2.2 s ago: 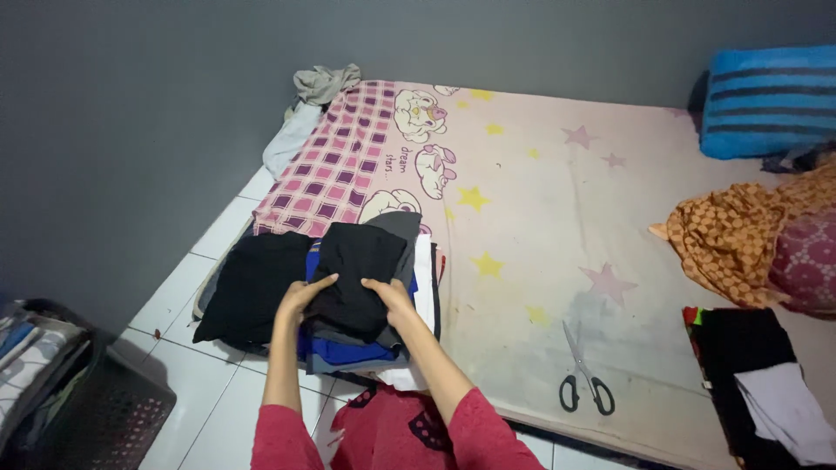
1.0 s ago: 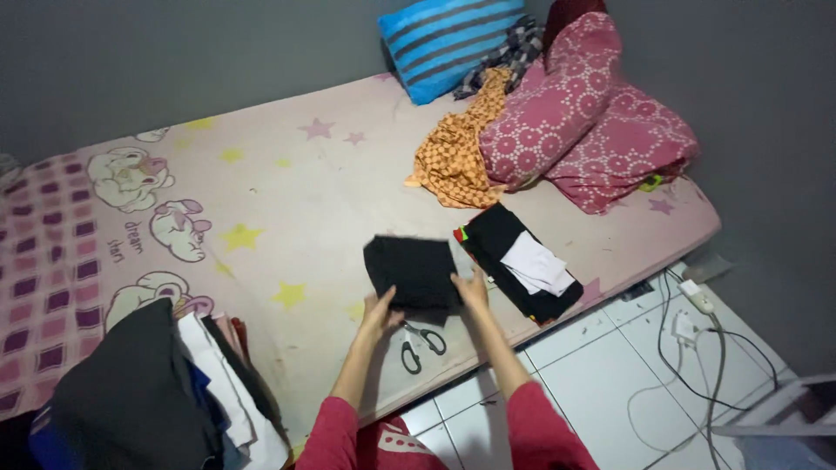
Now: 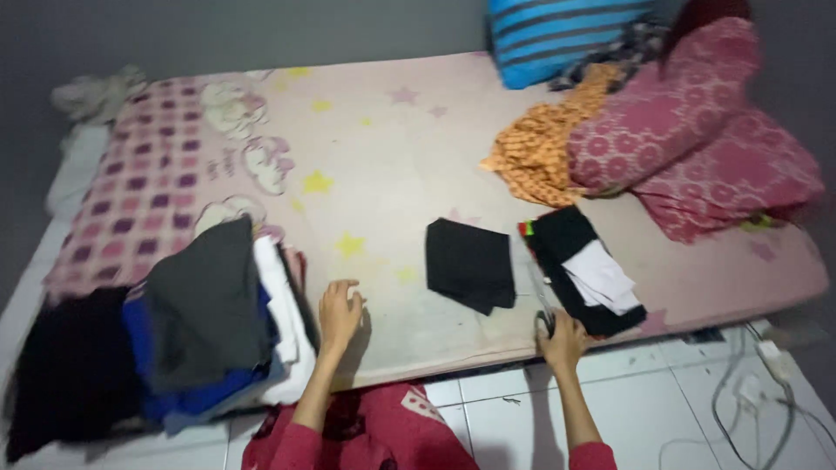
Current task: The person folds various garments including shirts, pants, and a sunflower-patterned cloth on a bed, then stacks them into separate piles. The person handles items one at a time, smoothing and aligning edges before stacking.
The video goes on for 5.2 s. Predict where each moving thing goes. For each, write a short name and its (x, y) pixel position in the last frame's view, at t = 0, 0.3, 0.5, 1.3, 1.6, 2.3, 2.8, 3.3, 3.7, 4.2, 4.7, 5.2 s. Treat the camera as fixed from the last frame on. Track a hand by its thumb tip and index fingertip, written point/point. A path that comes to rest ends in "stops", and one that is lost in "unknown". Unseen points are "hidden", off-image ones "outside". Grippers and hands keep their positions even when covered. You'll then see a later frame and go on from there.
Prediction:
folded dark gray garment: (205, 307) (205, 307) (205, 307) (225, 316) (321, 365) (472, 241) (477, 272) (476, 256) (476, 256) (469, 262) (465, 272) (462, 267)
left hand: (356, 296)/(356, 286) (283, 323)/(246, 299) (257, 344)/(222, 321) (192, 363)/(201, 365) (302, 369)/(333, 347) (448, 245)/(432, 239) (457, 302)/(442, 303) (437, 322)/(428, 311) (425, 323)/(429, 319) (454, 292)/(439, 289) (431, 316)/(431, 315) (346, 313)/(341, 301)
right hand: (537, 329)/(552, 310) (413, 311)/(414, 289) (310, 326)/(306, 314) (279, 310)/(275, 288) (364, 341)/(349, 329) (499, 257)/(514, 248) (517, 294)/(532, 288) (441, 299)/(449, 286) (453, 279)/(454, 274) (474, 295)/(467, 287) (510, 332)/(498, 318) (390, 311)/(384, 305)

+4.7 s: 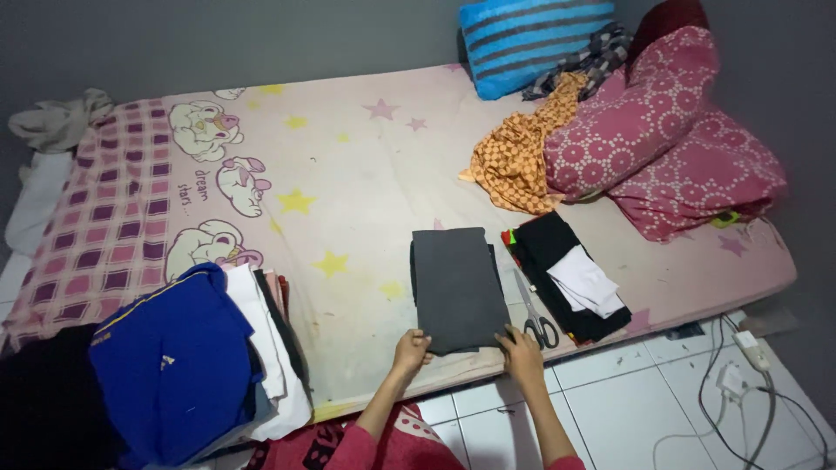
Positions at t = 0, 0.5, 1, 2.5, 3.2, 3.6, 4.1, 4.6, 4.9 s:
folded dark gray garment: (458, 290) (438, 226) stops
royal blue garment with yellow stripe: (174, 363) (174, 363) (174, 363) (287, 379) (434, 309) (423, 310) (425, 303) (418, 321) (417, 325)
left hand: (426, 336)/(425, 335) (339, 342)/(334, 329) (260, 398)/(211, 363) (222, 396)/(208, 389) (378, 302)/(372, 307) (383, 330)/(367, 326) (362, 321)/(357, 318) (372, 319)/(364, 319) (369, 318)/(367, 326)
right hand: (507, 346)/(494, 333) (384, 335)/(377, 329) (247, 333)/(257, 324) (321, 368)/(313, 349) (459, 301)/(480, 288) (465, 258)/(461, 254) (453, 237)/(458, 234) (445, 241)/(447, 246) (461, 222)/(471, 218)

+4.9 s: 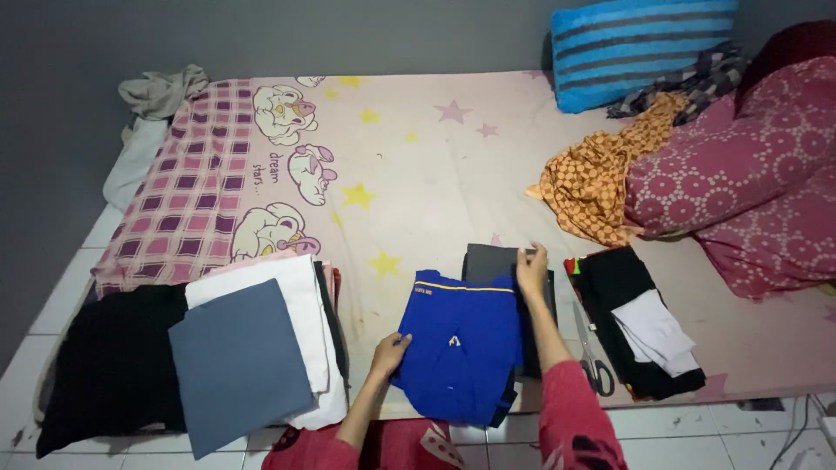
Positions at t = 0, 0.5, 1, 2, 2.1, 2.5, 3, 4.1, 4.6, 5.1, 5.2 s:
royal blue garment with yellow stripe: (457, 346) (459, 342) (474, 344) (497, 332) stops
folded slate blue cloth: (240, 366) (240, 366) (240, 366) (240, 366) (240, 366) (241, 347) (230, 359) (489, 329) stops
folded white garment: (303, 320) (303, 320) (303, 320) (303, 320) (303, 320) (303, 320) (303, 320) (263, 335) (262, 340) stops
left hand: (411, 332)/(408, 338) (426, 328)/(417, 336) (451, 321)/(438, 302) (395, 340)/(399, 323) (358, 345)/(358, 329) (224, 371)/(192, 375) (210, 388)/(221, 385) (218, 361)/(194, 365) (214, 367)/(216, 368) (222, 371)/(222, 375) (221, 361)/(222, 353)
right hand: (520, 249)/(531, 246) (486, 331)/(507, 339) (503, 323)/(509, 320) (494, 326)/(507, 305) (497, 317)/(509, 310) (305, 344)/(310, 330) (280, 351)/(290, 320) (310, 347)/(330, 334) (313, 353)/(328, 341) (309, 354)/(319, 320) (319, 345)/(325, 309)

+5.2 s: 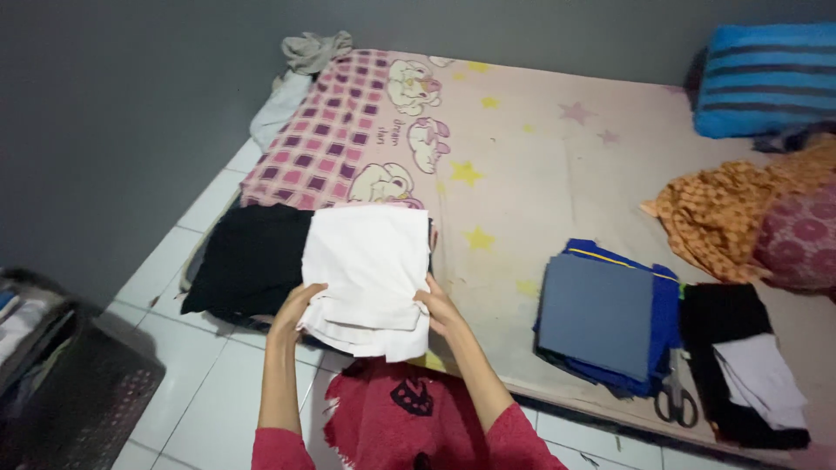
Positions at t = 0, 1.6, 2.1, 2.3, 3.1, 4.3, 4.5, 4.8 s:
folded white garment: (367, 277) (609, 316) (610, 314) (631, 292) (603, 300) (629, 319) stops
left hand: (328, 284)/(325, 279) (555, 320)/(541, 314) (576, 319)/(559, 315) (588, 298)/(584, 274) (560, 302)/(543, 286) (458, 282)/(457, 256) (384, 274)/(374, 253) (329, 276)/(314, 263)
right hand: (411, 296)/(419, 267) (649, 373)/(663, 374) (649, 342)/(658, 338) (687, 301)/(697, 289) (634, 328)/(644, 326) (542, 315)/(552, 303) (451, 300)/(452, 292) (416, 286)/(429, 280)

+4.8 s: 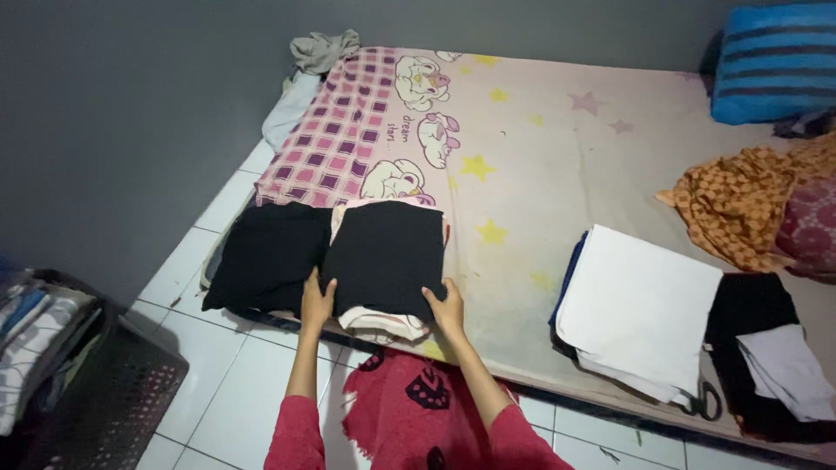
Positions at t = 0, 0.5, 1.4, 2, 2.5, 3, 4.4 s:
black top with thin straps: (385, 260) (384, 263) (375, 264) (390, 280) (643, 269) (676, 319) (652, 311)
black pants: (266, 257) (266, 257) (266, 257) (266, 257) (266, 257) (266, 257) (288, 259)
left hand: (337, 280)/(322, 267) (351, 282)/(333, 285) (329, 281)/(312, 287) (326, 299)/(346, 289) (565, 267)/(591, 285) (583, 329)/(590, 348) (258, 271)/(252, 255)
right hand: (423, 288)/(435, 281) (419, 286)/(434, 287) (399, 274)/(413, 267) (425, 287)/(430, 277) (691, 304)/(705, 297) (597, 326)/(610, 302) (393, 330)/(375, 303)

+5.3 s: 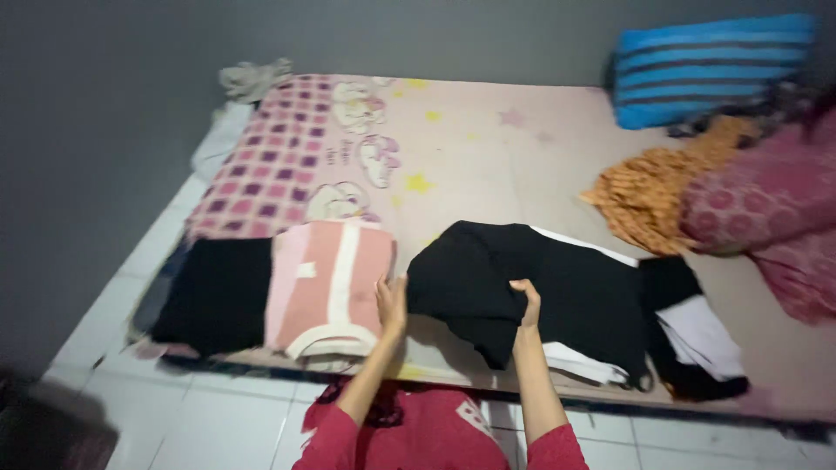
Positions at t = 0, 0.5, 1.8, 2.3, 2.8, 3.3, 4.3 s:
black pants: (468, 287) (601, 261) (511, 306) (512, 308) (498, 310) (432, 251) (369, 241)
left hand: (404, 275)/(397, 273) (533, 251)/(528, 235) (529, 327)/(511, 263) (474, 246)/(473, 225) (536, 347)/(527, 290) (385, 200)/(399, 229) (225, 207)/(237, 193)
right hand: (512, 282)/(507, 270) (683, 273)/(726, 244) (594, 291)/(600, 290) (613, 270)/(628, 274) (582, 306)/(616, 316) (499, 294)/(523, 261) (586, 275)/(576, 254)

